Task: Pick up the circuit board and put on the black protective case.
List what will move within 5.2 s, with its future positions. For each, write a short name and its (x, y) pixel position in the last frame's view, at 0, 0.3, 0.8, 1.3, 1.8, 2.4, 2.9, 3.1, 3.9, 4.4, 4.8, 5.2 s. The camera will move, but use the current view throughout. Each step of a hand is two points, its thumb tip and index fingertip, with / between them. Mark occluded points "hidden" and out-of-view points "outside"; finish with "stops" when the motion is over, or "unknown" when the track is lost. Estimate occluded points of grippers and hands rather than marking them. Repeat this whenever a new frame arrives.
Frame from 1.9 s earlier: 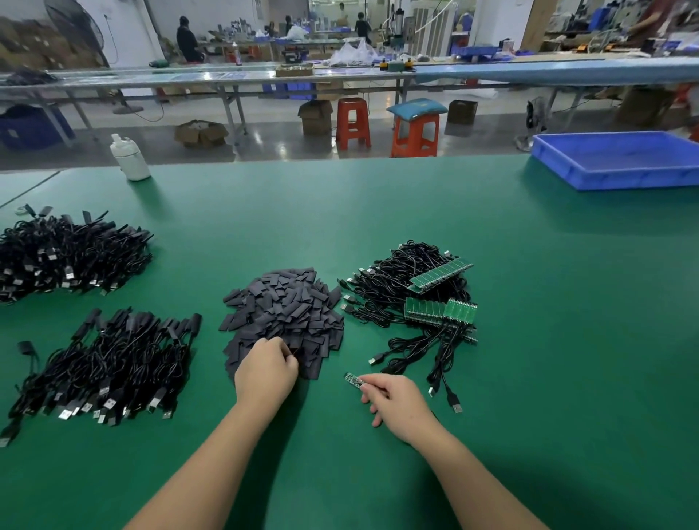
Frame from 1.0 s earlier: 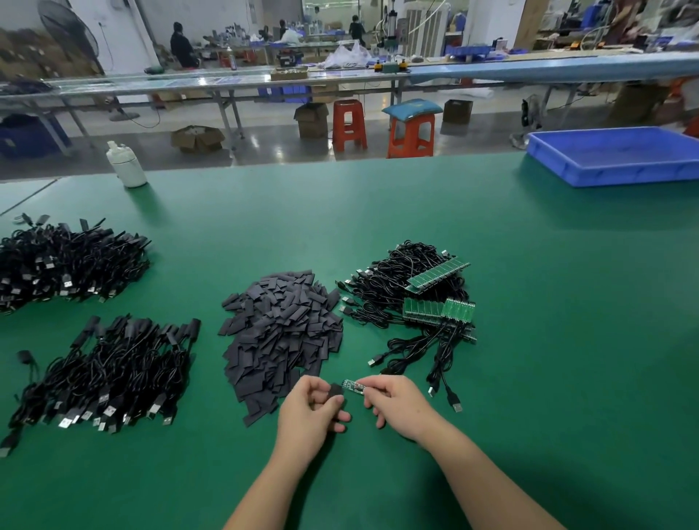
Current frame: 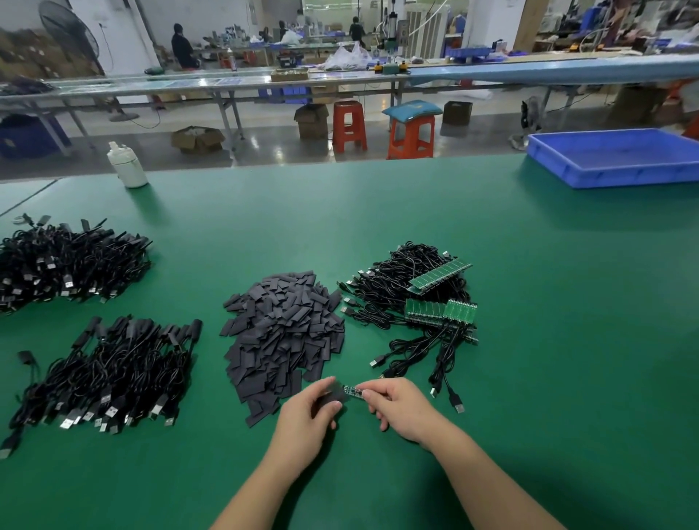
small circuit board with black USB cable: (353, 391) (352, 393) (353, 395) (358, 395) (364, 391) (363, 391) (363, 389) (362, 392) (369, 391) (369, 393) (361, 395) (416, 423)
black protective sleeve: (336, 393) (334, 395) (334, 394) (339, 395) (355, 391) (357, 390) (358, 389) (358, 392) (365, 391) (361, 393) (353, 394) (374, 348)
left hand: (336, 403)/(339, 381) (338, 402)/(337, 382) (337, 396)/(338, 386) (342, 400)/(348, 386) (358, 394)/(362, 379) (355, 389)/(362, 386) (360, 385)/(361, 380) (359, 388)/(362, 384) (364, 391)/(367, 378) (357, 394)/(361, 386) (354, 395)/(356, 387) (349, 375)/(352, 367)
right hand: (364, 391)/(351, 383) (364, 393)/(351, 387) (363, 393)/(351, 388) (366, 390)/(355, 392) (366, 387)/(356, 393) (368, 388)/(355, 393) (367, 386)/(362, 402) (367, 390)/(358, 404) (375, 388)/(361, 382) (370, 400)/(362, 387) (358, 401)/(353, 388) (371, 363)/(366, 364)

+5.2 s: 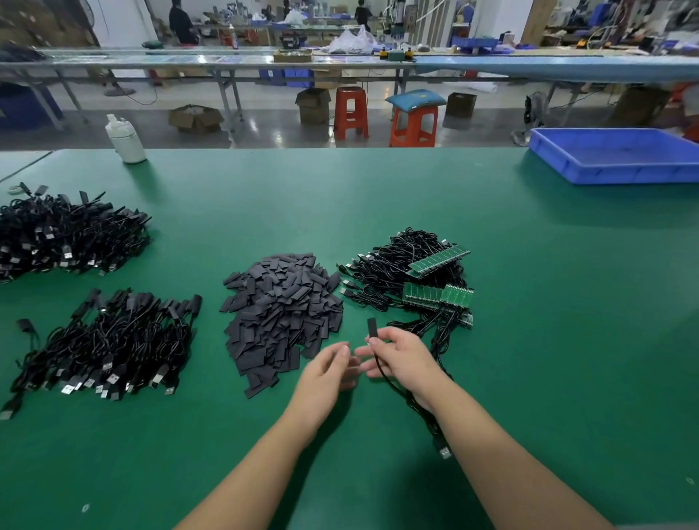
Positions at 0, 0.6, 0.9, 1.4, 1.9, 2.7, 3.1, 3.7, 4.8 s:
small circuit board with black USB cable: (411, 399) (332, 373) (196, 298) hidden hidden hidden hidden hidden hidden
black protective sleeve: (372, 327) (334, 341) (226, 270) hidden hidden hidden hidden hidden hidden
small circuit board with black USB cable: hidden hidden hidden hidden (381, 356) (384, 330) (407, 344) (401, 386) (411, 397)
short green circuit board strip with cables: (458, 296) (458, 296) (451, 298) (439, 303) (416, 290) (443, 281) (428, 271) stops
left hand: (348, 352)/(350, 345) (339, 347)/(347, 354) (190, 310)/(189, 319) (216, 322)/(215, 312) (406, 303)/(391, 320) (393, 291)/(372, 318) (395, 308)/(381, 301) (319, 325)/(319, 326) (316, 351)/(328, 338)
right hand: (369, 341)/(364, 342) (379, 310)/(377, 305) (447, 312)/(457, 287) (434, 295)/(433, 291) (402, 291)/(403, 289) (432, 278)/(432, 280) (429, 280)/(427, 264) (368, 331)/(359, 339) (389, 348)/(380, 341)

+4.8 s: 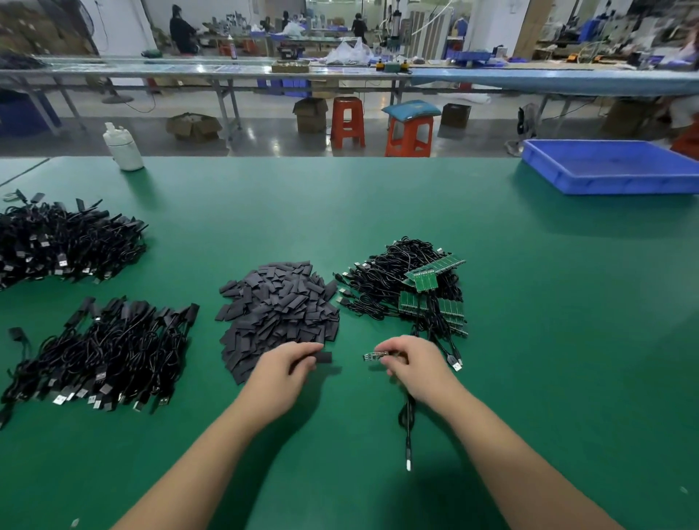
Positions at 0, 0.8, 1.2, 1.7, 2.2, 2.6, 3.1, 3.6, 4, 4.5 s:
small circuit board with black USB cable: (407, 407) (416, 401) (413, 398) (409, 401) (401, 408) (398, 409) (402, 412) (406, 419) (404, 427) (405, 428)
black protective sleeve: (322, 357) (348, 362) (351, 356) (350, 360) (356, 362) (359, 360) (364, 363) (367, 368) (368, 373) (370, 375)
left hand: (312, 360)/(324, 347) (347, 364)/(348, 354) (349, 358)/(350, 345) (348, 364)/(353, 351) (357, 364)/(364, 349) (356, 362)/(365, 350) (360, 367)/(368, 357) (363, 378)/(372, 364) (365, 378)/(368, 365) (369, 376)/(372, 367)
right hand: (385, 357)/(376, 350) (381, 354)/(367, 348) (381, 354)/(369, 345) (378, 360)/(366, 354) (367, 366)/(358, 355) (370, 361)/(357, 353) (375, 364)/(363, 359) (376, 368)/(367, 378) (378, 375)/(369, 379) (379, 377)/(369, 384)

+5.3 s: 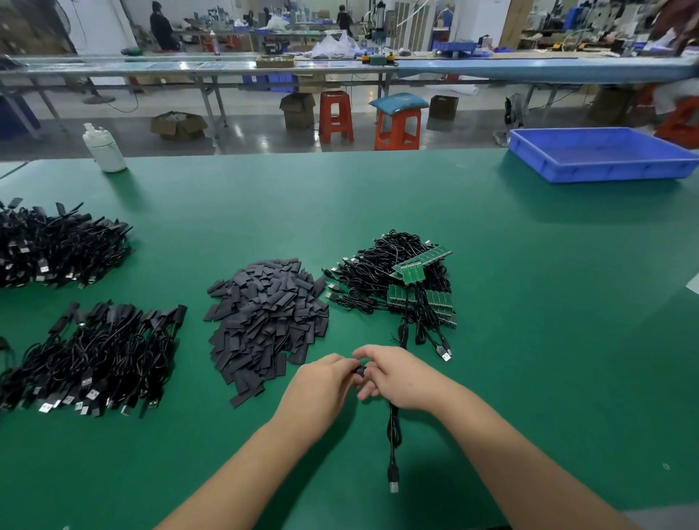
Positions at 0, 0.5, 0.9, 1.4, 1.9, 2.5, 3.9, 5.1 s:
small circuit board with black USB cable: (394, 423) (395, 423) (388, 414) (374, 409) (304, 374) (157, 394) hidden hidden
black protective sleeve: (359, 369) (359, 370) (348, 355) (355, 336) (307, 342) hidden hidden hidden
short green circuit board strip with cables: (413, 273) (413, 273) (413, 273) (413, 273) (413, 273) (413, 273) (367, 308) (415, 299)
left hand: (358, 368)/(363, 361) (340, 382)/(362, 355) (352, 357)/(338, 355) (345, 352)/(340, 324) (315, 348)/(314, 357) (155, 351)/(132, 351) (361, 316)/(352, 333) (361, 309)/(351, 331)
right hand: (371, 366)/(352, 351) (365, 369)/(351, 374) (362, 358)/(353, 366) (356, 344)/(350, 351) (377, 316)/(379, 304) (418, 315)/(437, 299) (366, 344)/(371, 327) (408, 295)/(406, 299)

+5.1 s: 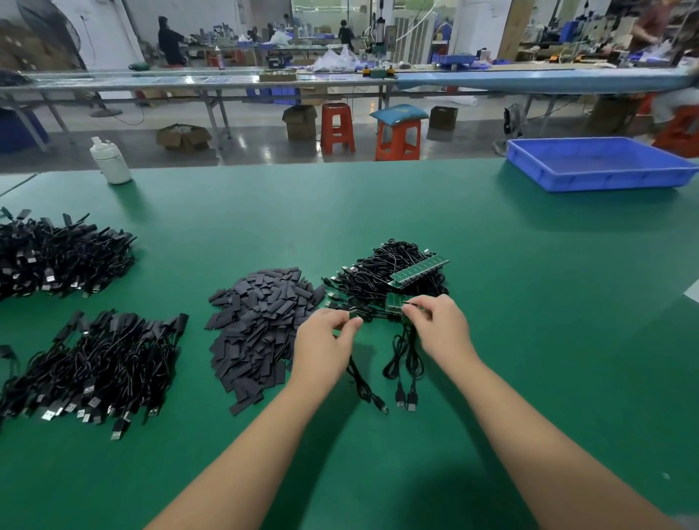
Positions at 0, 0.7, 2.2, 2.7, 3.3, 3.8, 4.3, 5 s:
small circuit board with black USB cable: (358, 377) (392, 393) (341, 374) (350, 388) (348, 387) (349, 390) (349, 387) (357, 388)
left hand: (358, 317)/(348, 339) (347, 325)/(351, 337) (259, 365)/(262, 358) (337, 395)/(336, 378) (331, 399)/(333, 385) (327, 409)/(335, 384) (334, 385)/(337, 378) (348, 386)/(353, 378)
right hand: (405, 304)/(403, 307) (349, 335)/(342, 351) (351, 383)/(348, 378) (357, 390)/(350, 387) stops

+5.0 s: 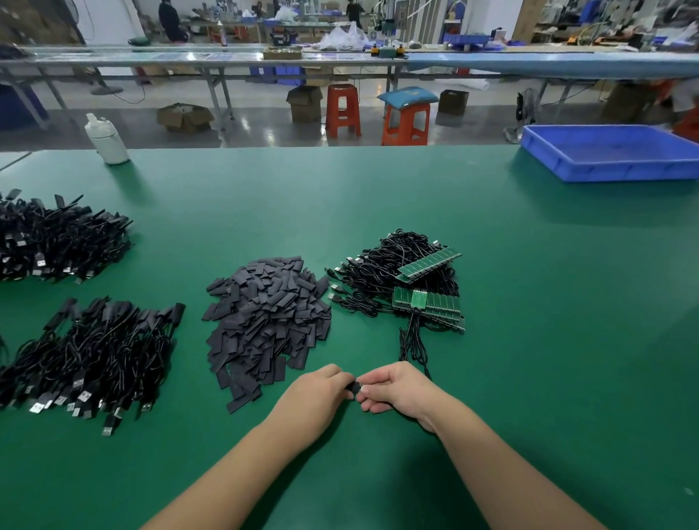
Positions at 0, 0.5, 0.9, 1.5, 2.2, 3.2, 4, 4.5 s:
small circuit board with black USB cable: (360, 388) (364, 387) (363, 388) (362, 391) (363, 392) (269, 398) (178, 377) (178, 377)
short green circuit board strip with cables: (418, 299) (418, 299) (418, 299) (418, 299) (418, 299) (418, 299) (395, 332) (375, 339)
left hand: (351, 386)/(357, 377) (342, 403)/(357, 385) (355, 390)/(358, 378) (344, 414)/(356, 393) (346, 390)/(364, 346) (289, 339)/(293, 342) (307, 341)/(311, 340) (370, 349)/(368, 353)
right hand: (361, 392)/(355, 385) (361, 389)/(352, 386) (362, 389)/(355, 387) (364, 394)/(353, 389) (365, 392)/(351, 386) (389, 327)/(384, 320) (387, 368)/(402, 356) (374, 368)/(379, 342)

